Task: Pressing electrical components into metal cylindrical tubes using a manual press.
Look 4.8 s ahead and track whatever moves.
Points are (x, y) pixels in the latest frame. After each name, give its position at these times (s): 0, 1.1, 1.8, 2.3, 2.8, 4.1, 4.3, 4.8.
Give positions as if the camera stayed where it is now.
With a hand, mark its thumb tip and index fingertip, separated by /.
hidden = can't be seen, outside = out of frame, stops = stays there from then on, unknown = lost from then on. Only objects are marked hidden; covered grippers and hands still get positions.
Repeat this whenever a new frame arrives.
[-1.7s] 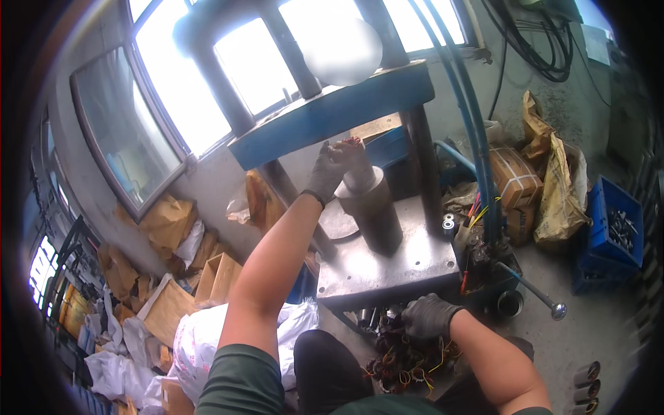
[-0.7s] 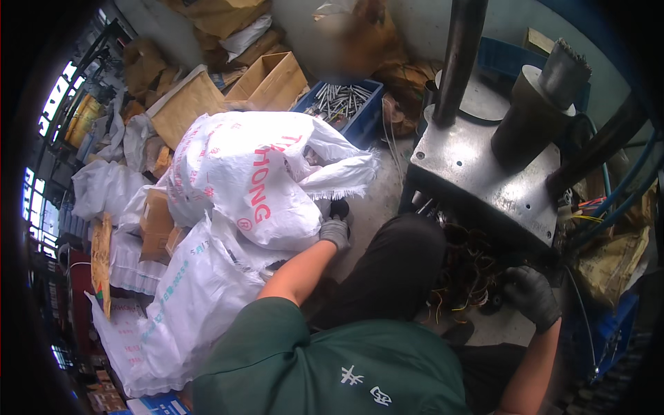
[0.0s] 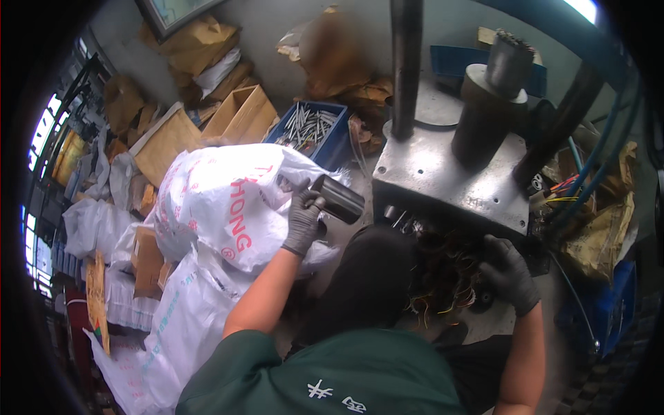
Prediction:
shiny steel tube: (338, 198) (476, 205) (473, 199) (453, 195) (452, 191) (475, 12) (484, 11) (497, 12)
press lever with ball knob: (576, 296) (576, 296) (576, 296) (577, 293) (599, 249) (588, 248) (588, 251) (591, 259)
left hand: (322, 198)/(318, 191) (467, 203)/(483, 206) (476, 213)/(486, 193) (435, 178)/(459, 186) (431, 179)/(461, 189) (495, 12)/(467, 1) (498, 10)/outside (516, 25)/outside
right hand: (481, 266)/(484, 239) (478, 246)/(503, 220) (513, 266)/(526, 243) (600, 333)/(609, 322) (637, 236)/(646, 231) (630, 234)/(644, 234) (631, 233)/(643, 233) (634, 242)/(634, 235)

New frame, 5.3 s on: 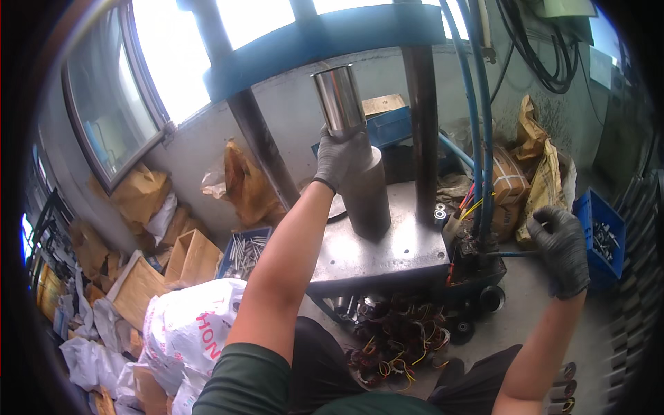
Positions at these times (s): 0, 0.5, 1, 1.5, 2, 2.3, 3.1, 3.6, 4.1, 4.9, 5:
shiny steel tube: (339, 100) (354, 103) (355, 103) (356, 104) (351, 105) (359, 105) (356, 110) (359, 118) (361, 123) (363, 132) (363, 132)
short grey metal spacer sleeve: (354, 154) hidden hidden hidden hidden hidden hidden (367, 161) stops
press lever with ball knob: (522, 253) (515, 297) (515, 300) (513, 301) (516, 282) (528, 242) (513, 302) (512, 299) stops
left hand: (365, 130)/(358, 120) (375, 134)/(354, 122) (377, 133)/(355, 120) (361, 126)/(356, 118) (377, 133)/(356, 122) (378, 134)/(357, 124) (375, 138)/(355, 121) (368, 132)/(354, 125) (372, 134)/(354, 120) (375, 138)/(356, 134) (376, 138)/(357, 134)
right hand: (541, 226)/(544, 223) (521, 347)/(525, 340) (520, 344)/(527, 347) (523, 342)/(529, 345) (549, 291)/(544, 279) (548, 190)/(548, 184) (516, 347)/(524, 347) (520, 350)/(522, 346) (519, 349)/(525, 348) (529, 342)/(527, 330) (530, 342)/(527, 331)

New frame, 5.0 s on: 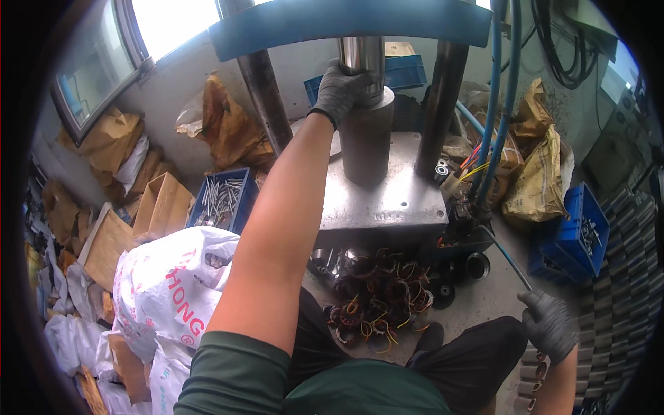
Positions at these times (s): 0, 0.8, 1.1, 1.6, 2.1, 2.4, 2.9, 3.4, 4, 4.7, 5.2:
shiny steel tube: (362, 66) (362, 68) (363, 69) (364, 70) (363, 70) (364, 71) (363, 70) (363, 70) (363, 71) (361, 70) (331, 188)
short grey metal spacer sleeve: (368, 100) hidden hidden hidden hidden hidden hidden hidden hidden hidden (359, 213)
press lever with ball knob: (511, 265) (512, 263) (512, 265) (513, 261) (513, 265) (514, 266) (515, 261) (515, 261) (518, 248) (531, 192) (513, 239)
left hand: (377, 75)/(353, 68) (374, 79)/(355, 70) (375, 79)/(355, 72) (376, 82)/(358, 71) (374, 81)/(357, 71) (377, 80)/(359, 72) (376, 81)/(357, 74) (376, 81)/(355, 74) (377, 82)/(356, 74) (383, 84)/(359, 69) (343, 193)/(337, 176)
right hand: (524, 316)/(521, 304) (527, 309)/(522, 301) (526, 311)/(521, 303) (528, 310)/(522, 301) (528, 314)/(522, 304) (528, 316)/(521, 306) (530, 308)/(526, 295) (527, 317)/(522, 308) (549, 267)/(545, 259) (565, 135)/(556, 115) (549, 242)/(545, 229)

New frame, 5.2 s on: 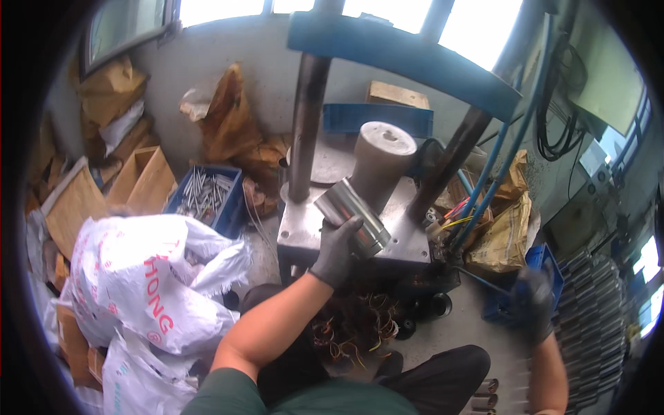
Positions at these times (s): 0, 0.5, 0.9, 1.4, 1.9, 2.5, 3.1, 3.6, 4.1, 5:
shiny steel tube: (350, 214) (359, 218) (323, 188) (358, 186) (397, 228) (451, 352) (445, 400) (465, 382) (461, 381) (475, 376)
wound stator with wires: hidden hidden hidden (355, 185) (407, 227) (455, 350) (450, 399) (471, 382) (467, 381) (481, 375)
short grey metal spacer sleeve: (375, 242) (378, 243) (397, 204) (411, 129) stops
press lever with ball knob: (488, 283) (496, 297) stops
left hand: (363, 221)/(354, 204) (372, 220)/(365, 214) (340, 193)/(328, 187) (332, 179)/(355, 176) (393, 243)/(384, 199) (358, 238)/(361, 223) (351, 274)/(356, 266) (345, 221)/(342, 217) (339, 218)/(333, 215) (325, 209)/(325, 206)
right hand: (520, 287)/(520, 276) (366, 257)/(379, 219) (392, 224)/(413, 178) (399, 136)/(427, 121) (417, 235)/(405, 218) (447, 359)/(446, 359) (442, 401)/(439, 399) (466, 384)/(463, 383) (461, 385)/(457, 385) (475, 377)/(471, 376)

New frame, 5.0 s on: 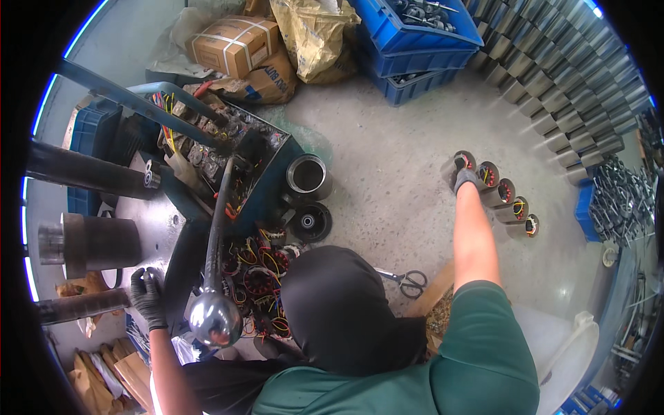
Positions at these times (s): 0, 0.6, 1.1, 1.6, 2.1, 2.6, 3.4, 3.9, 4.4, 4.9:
wound stator with wires: hidden hidden hidden hidden hidden (217, 266) (151, 274) (151, 275) (155, 288) (155, 293)
left hand: (143, 274)/(144, 269) (145, 275)/(145, 270) (151, 269)/(150, 266) (151, 266)/(139, 260) (144, 274)/(127, 260) (138, 303)/(123, 289) (164, 293)/(136, 278) (162, 301)/(132, 277) (149, 304)/(131, 288) (160, 303)/(155, 294)
right hand: (461, 166)/(455, 167) (430, 198)/(422, 201) (386, 222)/(388, 218) (299, 213)/(299, 210) (245, 289)/(241, 278) (224, 273)/(217, 254) (152, 266)/(152, 253) (150, 254)/(155, 260) (149, 259)/(155, 259) (157, 303)/(154, 280)

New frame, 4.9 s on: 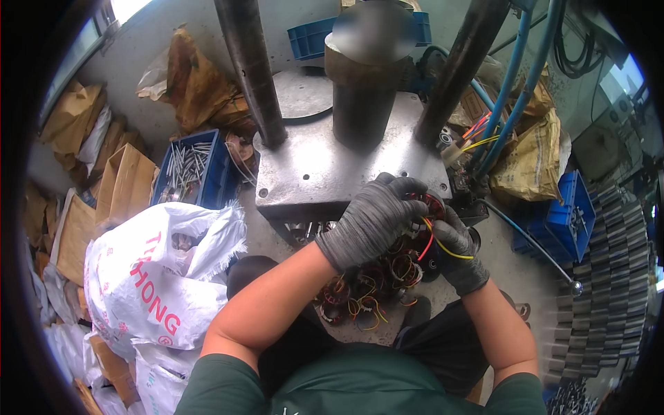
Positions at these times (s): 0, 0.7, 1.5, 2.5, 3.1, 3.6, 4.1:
wound stator with wires: (425, 210) (416, 210) (405, 217) (430, 194) (414, 169) outside outside
left hand: (408, 215)/(423, 209) (413, 215)/(406, 185) (401, 223)/(403, 197) (423, 233)/(407, 171) (425, 198)/(409, 139) outside outside
right hand: (438, 222)/(421, 198) (415, 232)/(421, 204) (400, 248)/(417, 203) (436, 204)/(424, 191) (436, 198)/(418, 177) (386, 252)/(368, 241) (381, 259)/(374, 248)

